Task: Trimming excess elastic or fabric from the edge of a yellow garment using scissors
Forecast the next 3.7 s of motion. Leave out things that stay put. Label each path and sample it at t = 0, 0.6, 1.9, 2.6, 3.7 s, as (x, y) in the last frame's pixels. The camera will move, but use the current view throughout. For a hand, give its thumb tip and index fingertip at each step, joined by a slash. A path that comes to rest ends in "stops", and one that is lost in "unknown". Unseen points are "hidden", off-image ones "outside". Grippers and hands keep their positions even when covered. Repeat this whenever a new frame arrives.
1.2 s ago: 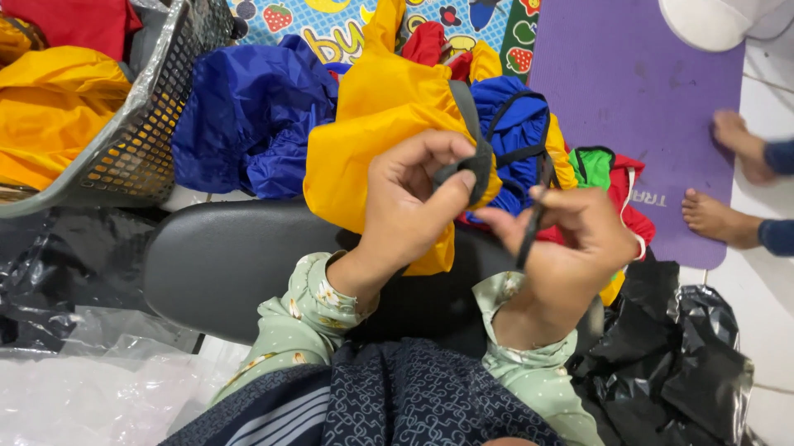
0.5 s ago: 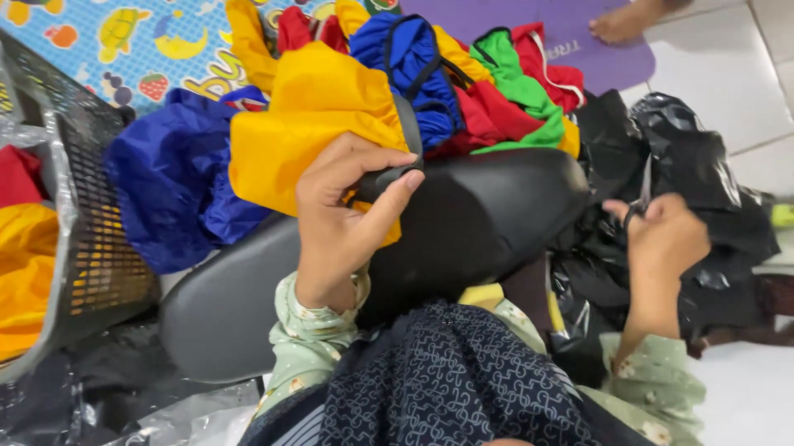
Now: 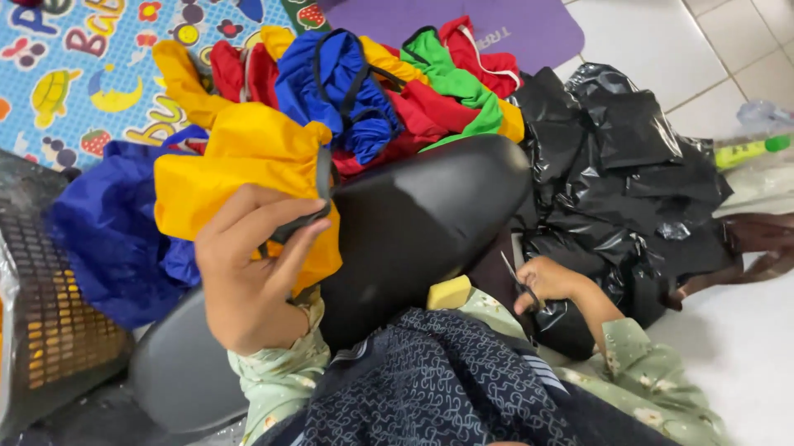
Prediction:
yellow fabric cover with gray elastic edge: (254, 173) (255, 159) (333, 200) (421, 185) (327, 242)
left hand: (325, 216)/(320, 206) (312, 198)/(298, 187) (334, 266)/(345, 247) (284, 323)/(254, 289) (217, 370)/(228, 380)
right hand: (516, 314)/(536, 288) (497, 296)/(528, 280) (421, 162)/(415, 148) (607, 60)/(609, 53) (489, 222)/(481, 221)

